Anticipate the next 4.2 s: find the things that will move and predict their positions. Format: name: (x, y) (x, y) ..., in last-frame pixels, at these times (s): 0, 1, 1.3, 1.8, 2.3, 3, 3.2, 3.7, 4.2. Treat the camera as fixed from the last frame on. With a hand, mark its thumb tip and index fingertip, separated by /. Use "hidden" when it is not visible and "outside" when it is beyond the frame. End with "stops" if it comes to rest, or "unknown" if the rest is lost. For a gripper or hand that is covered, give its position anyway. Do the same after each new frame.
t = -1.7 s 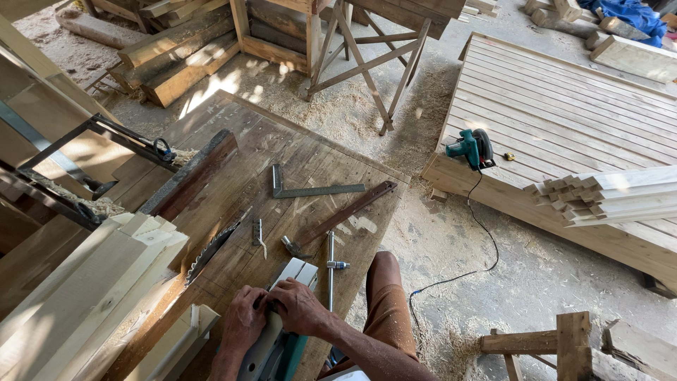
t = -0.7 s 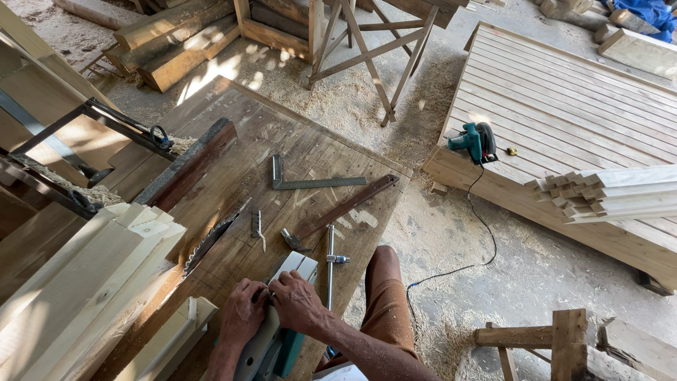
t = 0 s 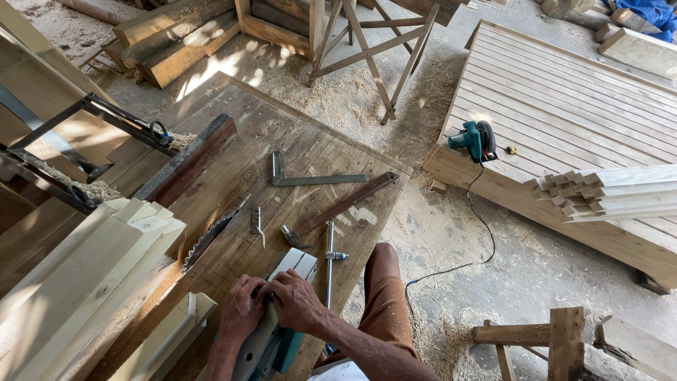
chrome T-handle socket wrench: (329, 264) (329, 264) (329, 264) (331, 257) (339, 270) (278, 258) (261, 276) (271, 280) (263, 272)
left hand: (264, 291)/(264, 288) (273, 279)/(270, 279) (275, 281)/(271, 282) (273, 283)/(273, 281) stops
right hand: (274, 298)/(265, 294) (322, 232)/(321, 228) (323, 231)/(323, 227) (335, 245)/(350, 238) (342, 265)/(346, 257) (294, 254)/(291, 254) (268, 270)/(272, 268) (268, 268)/(284, 272) (272, 272)/(272, 271)

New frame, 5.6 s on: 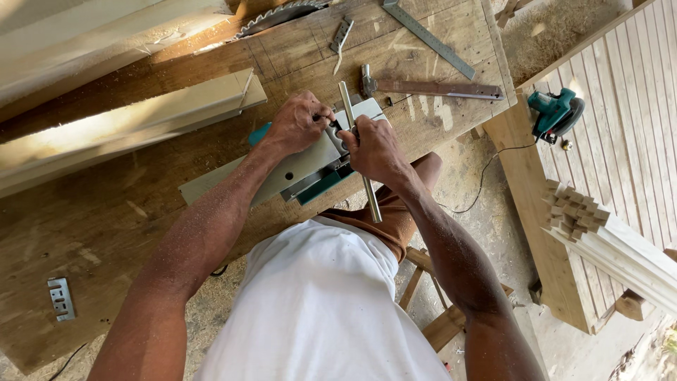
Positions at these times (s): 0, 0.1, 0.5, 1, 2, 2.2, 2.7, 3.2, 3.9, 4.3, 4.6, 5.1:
chrome T-handle socket wrench: (359, 148) (360, 147) (362, 136) (392, 128) (389, 153) stops
left hand: (323, 121)/(330, 122) (323, 122)/(330, 123) (325, 123)/(328, 123) (325, 129)/(326, 124) (325, 132)/(320, 126) (323, 131)/(316, 126) (330, 130)/(317, 126) (327, 131)/(317, 130) (325, 133)/(317, 130) (322, 131)/(313, 127) (318, 131)/(319, 129) (313, 132)/(312, 131)
right hand: (343, 134)/(359, 141) (345, 136)/(359, 144) (351, 142)/(345, 141) (380, 133)/(374, 129) (343, 154)/(348, 153) (341, 153)/(345, 154) (343, 161)/(340, 157) (341, 162)/(341, 156) (337, 159)/(342, 160) (337, 157)/(337, 158) (329, 143)/(331, 148) (328, 140)/(330, 141)

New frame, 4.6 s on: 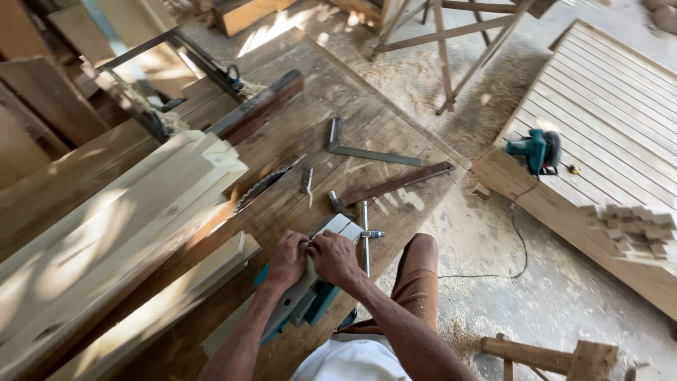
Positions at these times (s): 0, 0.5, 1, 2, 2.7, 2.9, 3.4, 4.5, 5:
chrome T-handle socket wrench: (366, 237) (366, 237) (366, 237) (366, 237) (366, 237) (364, 226) (382, 220) (317, 227) (312, 215)
right hand: (313, 246)/(317, 249) (311, 244)/(314, 244) (316, 253)/(316, 249) (320, 242)/(313, 236) (370, 244)/(381, 226) (363, 243)/(381, 213) (380, 229)/(378, 226) (304, 221)/(319, 223) (314, 224)/(304, 232)

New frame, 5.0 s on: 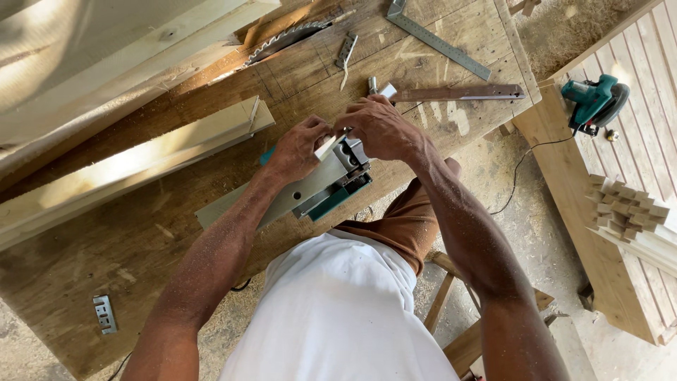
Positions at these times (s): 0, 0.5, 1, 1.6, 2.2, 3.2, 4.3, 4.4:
chrome T-handle socket wrench: (354, 123) (445, 135) (406, 175) (408, 165) stops
left hand: (323, 144)/(333, 135) (332, 140)/(326, 139) (334, 146)/(331, 144) (337, 142)/(332, 139) (336, 141)/(329, 137) (337, 137)/(330, 135) stops
right hand: (349, 132)/(333, 137) (446, 126)/(439, 122) (421, 168)/(418, 172) (351, 171)/(354, 170) (347, 164)/(352, 163) stops

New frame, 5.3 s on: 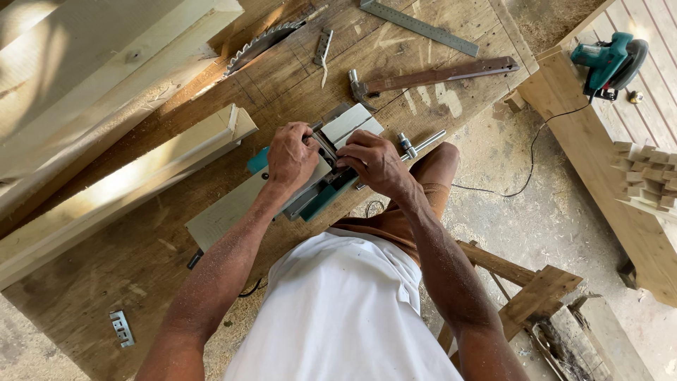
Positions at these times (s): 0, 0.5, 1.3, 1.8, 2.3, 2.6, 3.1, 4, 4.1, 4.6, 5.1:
slotted metal planer blade: (326, 145) (341, 134) (338, 42) stops
slotted metal planer blade: (122, 328) (122, 328) (122, 328) (122, 328) (114, 295) (84, 339) (308, 168) (331, 160) (330, 161) (332, 148) (337, 155)
left hand: (310, 142)/(308, 134) (312, 136)/(315, 114) (56, 259)/(55, 251) (108, 318)/(99, 311) (103, 309)/(105, 312) (94, 326)/(85, 332) (323, 172)/(313, 149) (314, 162)/(322, 143) (325, 174)/(335, 159) (329, 148)/(327, 136) (309, 143)/(308, 138)
right hand: (338, 163)/(340, 155) (363, 141)/(359, 140) (348, 56)/(351, 60) (407, 76)/(400, 73) (495, 174)/(491, 171) (449, 177)/(442, 180) (331, 194)/(326, 187) (349, 173)/(344, 172) (349, 174)/(343, 174) (348, 162)/(349, 156) (349, 154)/(350, 155)

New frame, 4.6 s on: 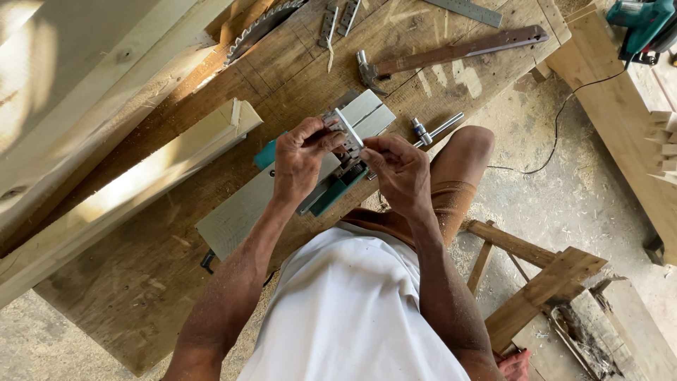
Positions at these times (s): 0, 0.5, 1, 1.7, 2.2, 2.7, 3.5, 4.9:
left hand: (341, 139)/(339, 126) (319, 131)/(318, 125) (330, 127)/(323, 126) (329, 125)/(322, 126) (328, 126)/(323, 125) (326, 128)/(322, 127) (333, 142)/(322, 131) (333, 147)/(322, 133)
right hand: (362, 154)/(363, 146) (363, 141)/(364, 142) (353, 145)/(350, 141) (354, 151)/(353, 146) (355, 157)/(349, 150) stops

